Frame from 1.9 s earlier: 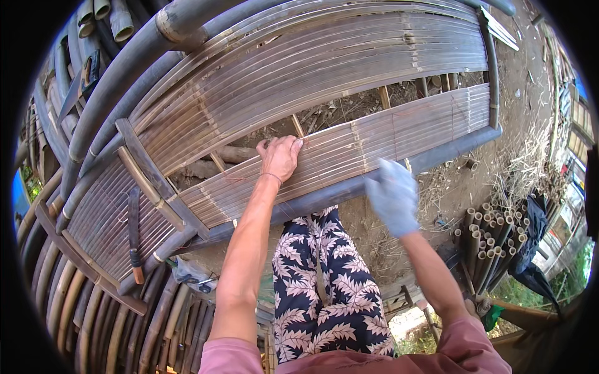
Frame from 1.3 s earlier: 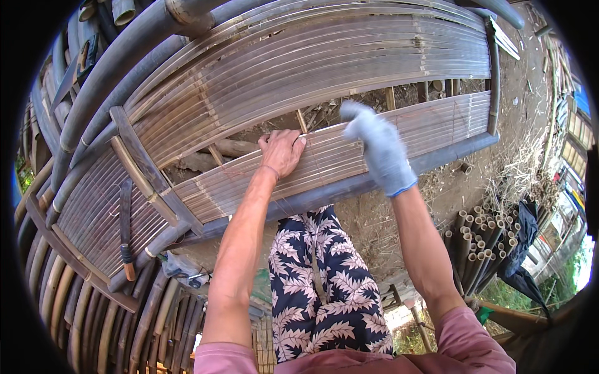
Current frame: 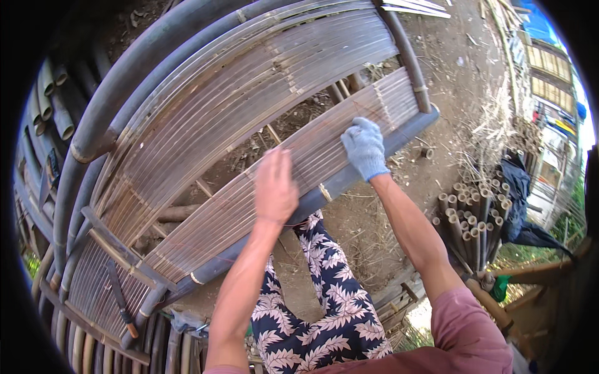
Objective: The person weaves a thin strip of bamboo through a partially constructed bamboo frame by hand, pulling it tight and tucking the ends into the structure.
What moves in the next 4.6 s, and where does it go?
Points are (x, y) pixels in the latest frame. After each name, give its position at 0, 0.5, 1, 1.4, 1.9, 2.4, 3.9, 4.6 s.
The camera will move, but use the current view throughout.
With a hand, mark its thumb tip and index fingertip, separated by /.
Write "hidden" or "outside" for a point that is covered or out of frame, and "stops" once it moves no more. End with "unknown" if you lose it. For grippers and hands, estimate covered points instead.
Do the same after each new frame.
thin reddish binding strand: (351, 123) (351, 123) (351, 123) (351, 123) (351, 123) (351, 123) (339, 154) (360, 108)
thin reddish binding strand: (323, 150) (313, 131) (267, 151) (306, 169) (313, 161) (297, 156) hidden hidden
left hand: (291, 180)/(287, 151) (241, 168)/(244, 161) (260, 153)/(255, 155) (262, 150)/(263, 152) (269, 157)/(267, 158) (276, 153)/(264, 143) (278, 161)/(266, 142) (309, 123)/(311, 118)
right hand: (343, 136)/(353, 121) (381, 86)/(383, 87) (274, 142)/(271, 135) (425, 218)/(429, 226) (404, 187)/(408, 170) (312, 169)/(326, 150) (406, 175)/(419, 160) (429, 75)/(429, 77)

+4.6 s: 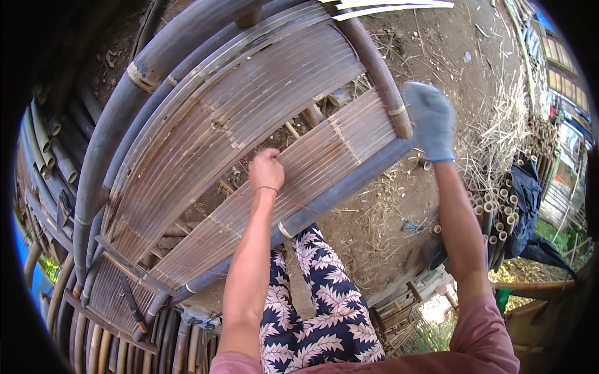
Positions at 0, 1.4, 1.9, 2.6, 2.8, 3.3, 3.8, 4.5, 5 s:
thin reddish binding strand: (328, 136) (323, 183) (341, 168) (300, 148) (291, 145) (303, 141) (312, 143) (308, 144) (313, 136)
left hand: (271, 160)/(276, 151) (301, 170)/(303, 167) (289, 146)/(286, 152) (288, 143)/(285, 145) (284, 143)/(283, 145) (299, 143)/(297, 123) (310, 143)/(309, 140) (304, 141)/(306, 142) (298, 155)/(301, 135)
right hand: (406, 96)/(407, 98) (350, 205)/(349, 207) (497, 234)/(501, 231) (309, 146)/(314, 142) (296, 136)/(304, 134) (311, 140)/(310, 136) (323, 146)/(316, 122) (316, 149)/(319, 152) (327, 130)/(330, 130)

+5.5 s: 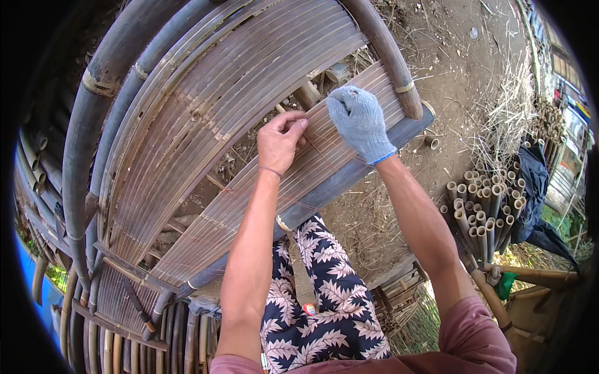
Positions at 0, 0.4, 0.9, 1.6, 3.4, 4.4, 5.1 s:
thin reddish binding strand: (316, 112) (309, 126) (308, 124) (305, 121) (312, 123) (311, 171) (316, 153)
left hand: (304, 121)/(305, 117) (305, 121)/(309, 121) (304, 127)/(304, 127) (301, 123)/(301, 121) (300, 118)/(302, 116) (287, 133)/(285, 133) (301, 140)/(270, 129)
right hand: (330, 101)/(333, 102) (315, 131)/(320, 136) (314, 126)/(304, 114) (308, 125)/(312, 124) (331, 123)/(345, 111) (335, 211)/(337, 210) (332, 91)/(345, 90)

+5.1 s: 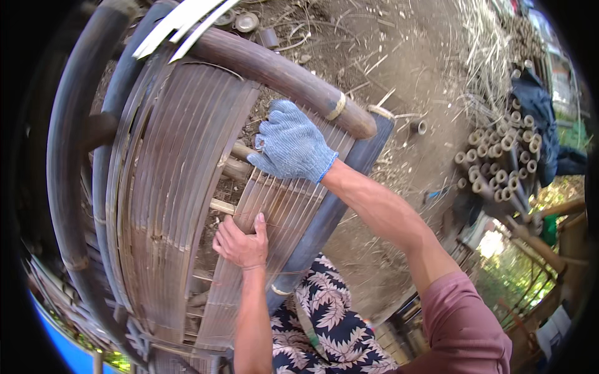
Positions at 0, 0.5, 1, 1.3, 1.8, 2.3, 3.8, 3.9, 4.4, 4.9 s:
long narrow bamboo slat: (199, 238) (204, 247) (215, 234) (220, 251) (223, 255) stops
thin reddish binding strand: (284, 234) (284, 234) (284, 234) (284, 234) (263, 249) (244, 205) (189, 273) (246, 200) (252, 195) (266, 227)
left hand: (260, 214)/(228, 215) (228, 248)/(210, 242) (209, 259)/(204, 251) (213, 273)/(212, 273) (236, 253)/(208, 238) (216, 242)/(218, 228) (238, 224)/(222, 206) (220, 227)/(214, 215) (233, 197)/(233, 196) (236, 231)/(242, 225)
right hand: (257, 161)/(273, 149) (263, 143)/(257, 130) (235, 156)/(236, 148) (240, 159)/(249, 160) (369, 197)/(357, 185) (298, 129)/(296, 131) (349, 102)/(328, 93) (291, 96)/(293, 99) (247, 187)/(249, 181) (331, 238)/(322, 233)

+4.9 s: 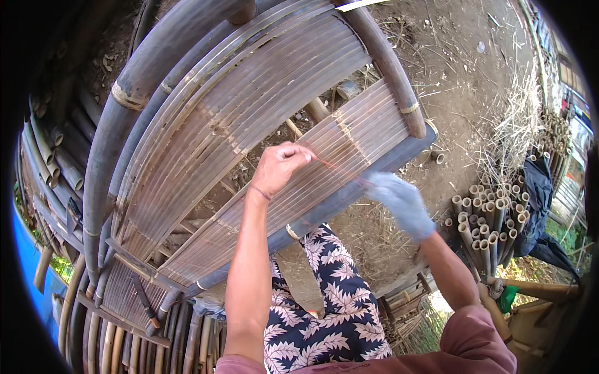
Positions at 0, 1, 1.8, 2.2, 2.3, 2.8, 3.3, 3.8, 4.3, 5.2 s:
thin reddish binding strand: (326, 164) (317, 148) (327, 177) (343, 163) (322, 156) stops
thin reddish binding strand: hidden hidden hidden hidden hidden (259, 217) (271, 192) (252, 185) (246, 194) (271, 211)
left hand: (303, 154)/(306, 153) (309, 154)/(287, 134) (321, 155)/(293, 139) (302, 155)/(284, 135) (273, 166)/(263, 149) (281, 254)/(286, 244) (228, 201)/(231, 193) (237, 181)/(238, 180) (229, 188)/(230, 186) (240, 194)/(236, 182)
right hand: (378, 191)/(369, 186) (318, 150)/(327, 152) (359, 196)/(358, 193) (471, 169)/(467, 167) (451, 185)/(458, 181) (301, 297)/(294, 288) (357, 143)/(357, 144) (252, 167)/(254, 162) (256, 196)/(257, 190) (408, 254)/(407, 250)

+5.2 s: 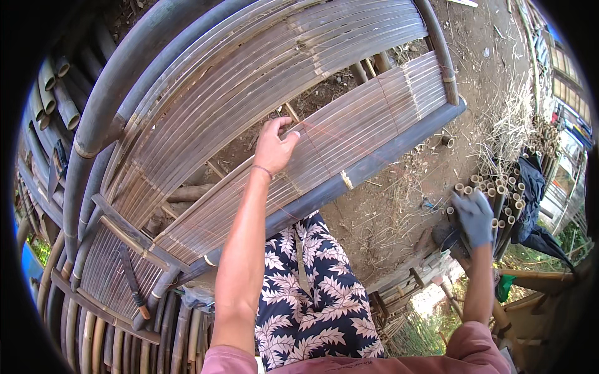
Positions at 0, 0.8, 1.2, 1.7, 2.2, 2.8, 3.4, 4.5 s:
thin reddish binding strand: (323, 159) (309, 134) (333, 115) (323, 159) (314, 149) stops
thin reddish binding strand: hidden hidden hidden hidden hidden (255, 187) (228, 177) (247, 177)
left hand: (297, 132)/(290, 121) (299, 131)/(288, 121) (298, 129)/(295, 132) (299, 138)/(299, 137) (284, 135)/(280, 121) (213, 187)/(215, 176) (224, 174)/(227, 174) (237, 175)/(232, 163)
right hand: (457, 205)/(458, 199) (314, 147)/(322, 143) (371, 108)/(369, 107) (361, 186)/(362, 186) (445, 167)/(451, 165) (366, 171)/(368, 169) (232, 176)/(228, 163) (254, 184)/(261, 175)

